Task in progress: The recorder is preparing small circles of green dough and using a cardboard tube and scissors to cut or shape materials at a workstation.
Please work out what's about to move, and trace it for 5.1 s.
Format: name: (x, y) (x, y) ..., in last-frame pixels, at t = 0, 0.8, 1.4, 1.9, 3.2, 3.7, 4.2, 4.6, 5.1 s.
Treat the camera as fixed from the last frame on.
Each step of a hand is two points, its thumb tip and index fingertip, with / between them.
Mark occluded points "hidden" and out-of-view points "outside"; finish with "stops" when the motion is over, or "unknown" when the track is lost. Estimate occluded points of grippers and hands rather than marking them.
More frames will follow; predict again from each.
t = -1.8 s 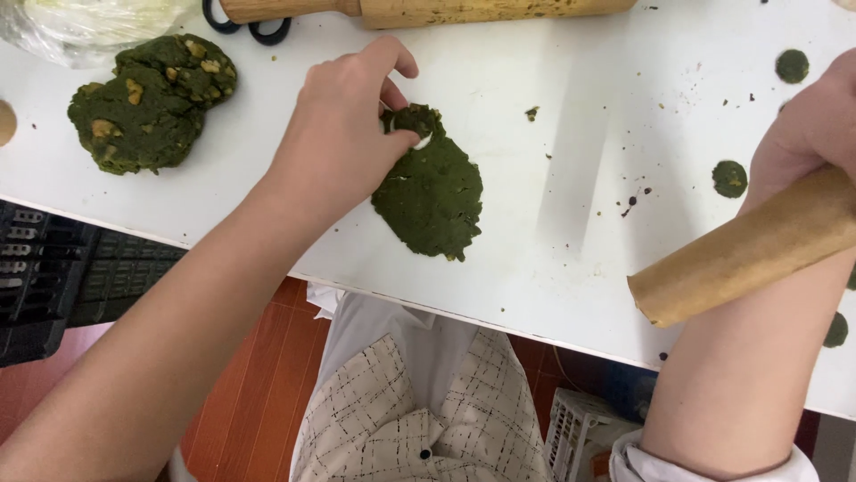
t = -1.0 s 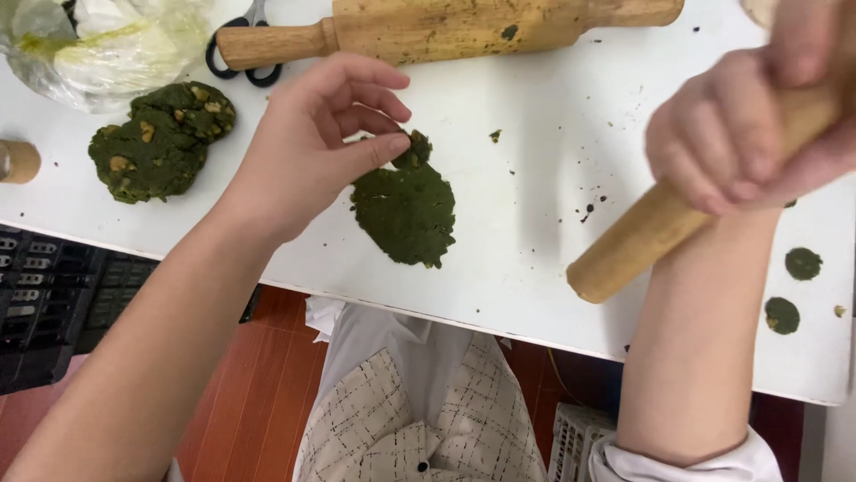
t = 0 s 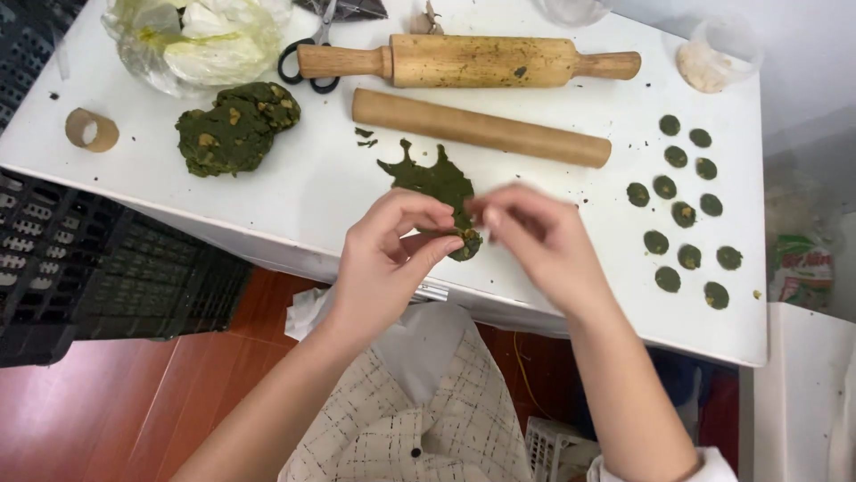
small green dough disc: (464, 244) (492, 305) (499, 336) (499, 336) (499, 339) (500, 338) (494, 347) (498, 347) (491, 356)
left hand: (454, 246)/(446, 213) (481, 320)/(482, 273) (489, 345)/(489, 322) (492, 343)/(491, 323) (490, 344)/(493, 325) (493, 344)/(495, 327) (480, 343)/(480, 335) (485, 348)/(488, 331) (486, 355)/(492, 343)
right hand: (487, 215)/(474, 211) (507, 301)/(504, 295) (511, 342)/(505, 326) (524, 337)/(506, 327) (522, 336)/(508, 335) (513, 341)/(510, 329) (517, 340)/(502, 325) (511, 351)/(509, 340) (510, 356)/(502, 353)

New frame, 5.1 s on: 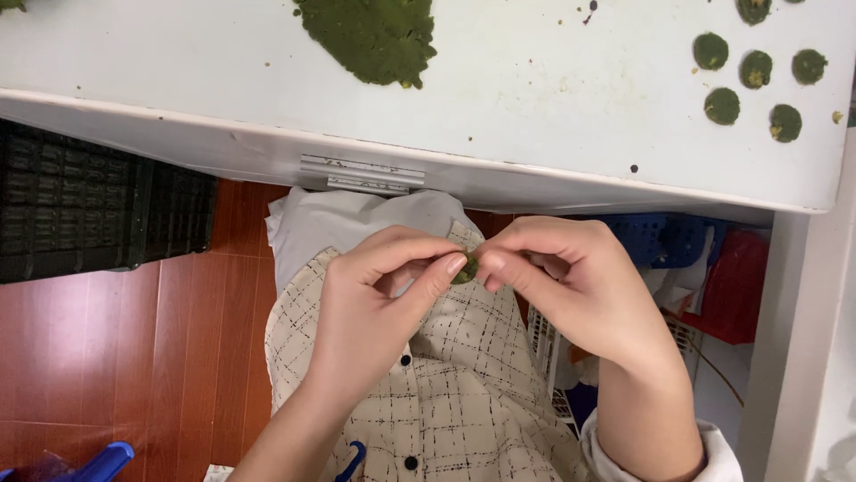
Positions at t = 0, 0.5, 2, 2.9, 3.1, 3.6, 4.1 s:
small green dough disc: (463, 268) (467, 270) (730, 154) (727, 162) stops
left hand: (456, 267)/(463, 251) (460, 267)/(465, 251) (433, 252)/(455, 225) (335, 233)/(357, 210) (334, 238)/(352, 209) (277, 238)/(295, 209) (251, 18)/outside
right hand: (489, 263)/(479, 261) (483, 265)/(479, 256) (750, 147)/(750, 146) (709, 43)/(705, 8) outside outside outside

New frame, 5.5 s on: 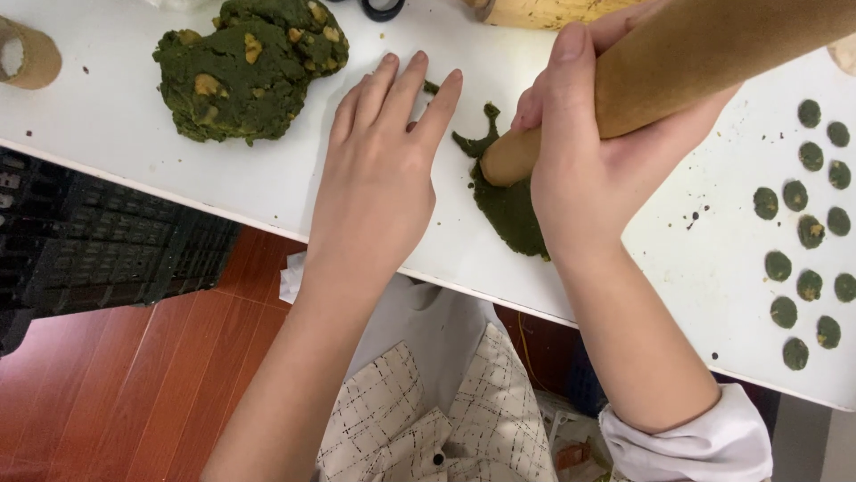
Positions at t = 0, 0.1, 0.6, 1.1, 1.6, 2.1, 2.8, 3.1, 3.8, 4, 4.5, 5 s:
long cardboard tube: (655, 74) (647, 76) (632, 65) (634, 67) (616, 73) (613, 70) (718, 80) outside (803, 84) (797, 84) (783, 102) (788, 109)
left hand: (396, 147)/(447, 78) (397, 146)/(448, 78) (400, 137)/(465, 76) (400, 142)/(465, 83) (403, 145)/(469, 76) (412, 137)/(472, 83) (408, 154)/(472, 132) (446, 172)/(482, 143) (495, 214)/(497, 183) (495, 211)/(495, 189) (499, 213)/(499, 189) (484, 172)/(514, 159)
right hand: (568, 42)/(650, 34) (562, 38)/(652, 24) (559, 65)/(683, 17) (564, 28)/outside (565, 21)/outside (564, 10)/outside outside outside (853, 34)/(819, 79) (850, 36)/(815, 93) (847, 41)/(823, 106) outside/(831, 115)

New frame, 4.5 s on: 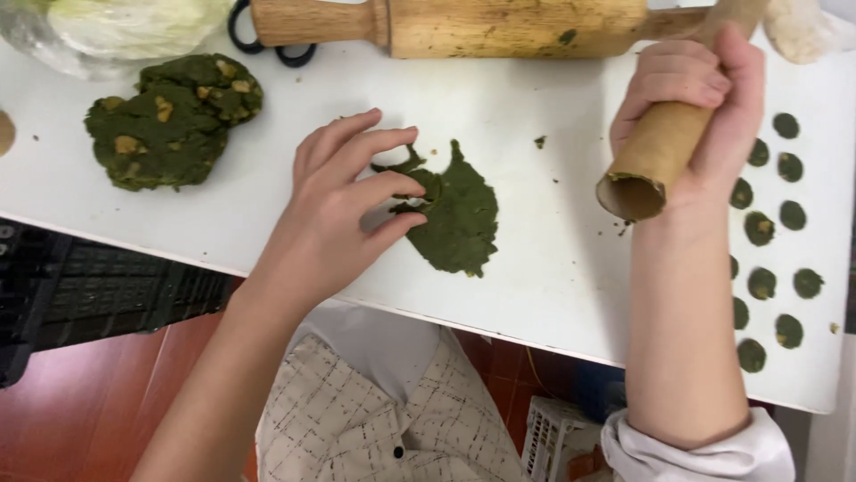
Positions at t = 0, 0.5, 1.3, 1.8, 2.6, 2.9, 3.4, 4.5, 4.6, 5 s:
long cardboard tube: (687, 94) (695, 99) (700, 90) (667, 106) (494, 99) stops
small green dough disc: (423, 186) (422, 189) (419, 182) (427, 146) (437, 163) (449, 150) (457, 139) (454, 129) (452, 128) (465, 132)
left hand: (420, 224)/(414, 202) (403, 187)/(430, 172) (418, 173)/(416, 170) (409, 138)/(415, 133) (421, 157)/(427, 152) (432, 141)/(434, 135) (439, 133)/(439, 123) (466, 152)/(434, 121) (464, 151)/(425, 113) (481, 170)/(429, 99)
right hand: (738, 30)/(726, 94) (751, 35)/(737, 102) (739, 28)/(744, 94) (676, 62)/(672, 10) (489, 134)/(471, 103) (472, 157)/(461, 150) (482, 161)/(466, 151) (484, 135)/(480, 136) (486, 130)/(477, 134) (485, 127)/(481, 130)

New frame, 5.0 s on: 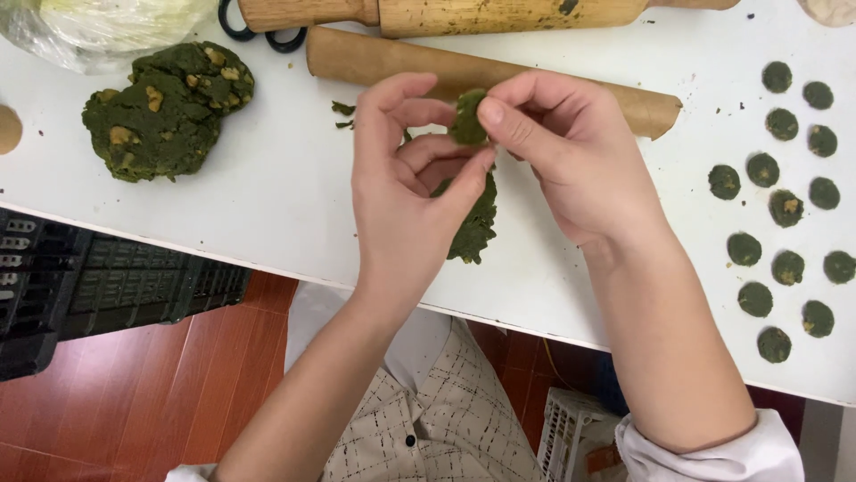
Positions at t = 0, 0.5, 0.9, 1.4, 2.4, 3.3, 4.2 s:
small green dough disc: (469, 116) (466, 138) (457, 144) (459, 147) (454, 144) (449, 140) (452, 136)
left hand: (486, 157)/(430, 82) (456, 129)/(449, 103) (449, 127)/(451, 123) (448, 128)/(453, 120) (442, 127)/(445, 124) (444, 129)/(444, 112) (445, 130)/(444, 116)
right hand: (490, 111)/(487, 114) (478, 137)/(476, 136) (479, 137)/(467, 137) (477, 139)/(469, 129) (479, 127)/(463, 123) (478, 138)/(465, 123) (462, 130)/(465, 141)

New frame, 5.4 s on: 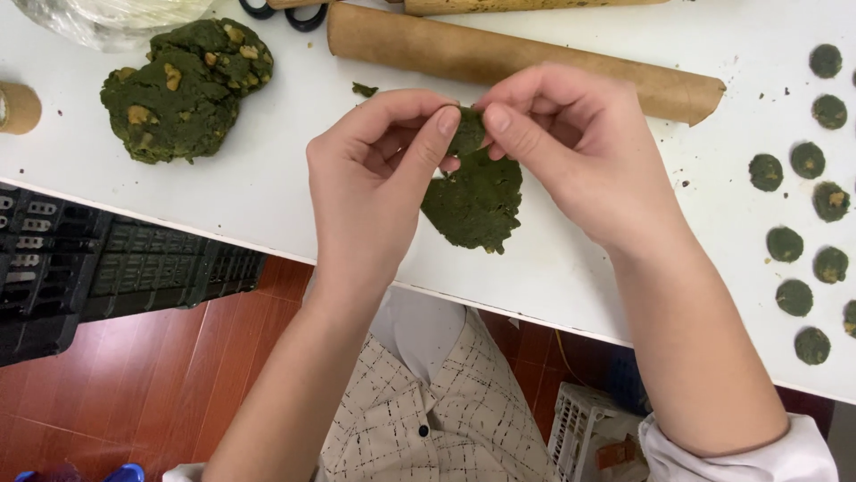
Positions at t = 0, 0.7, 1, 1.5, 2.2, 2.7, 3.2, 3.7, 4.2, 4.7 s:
small green dough disc: (464, 130) (468, 134) (476, 119) (473, 135) (483, 125) (459, 120) (461, 112) (460, 113) (464, 110) (454, 105)
left hand: (452, 122)/(454, 110) (463, 126)/(464, 114) (443, 117)/(453, 94) (467, 137)/(467, 130) (468, 129)/(467, 104) (460, 136)/(460, 116) (462, 132)/(459, 115) (463, 135)/(460, 117) (466, 129)/(462, 115) (451, 117)/(450, 101)
right hand: (488, 118)/(480, 115) (474, 126)/(477, 126) (491, 112)/(491, 114) (484, 121)/(480, 118) (492, 109)/(491, 115) (479, 123)/(476, 119) (488, 109)/(480, 108) (477, 119)/(479, 110) (478, 114)/(481, 109) (490, 108)/(479, 85)

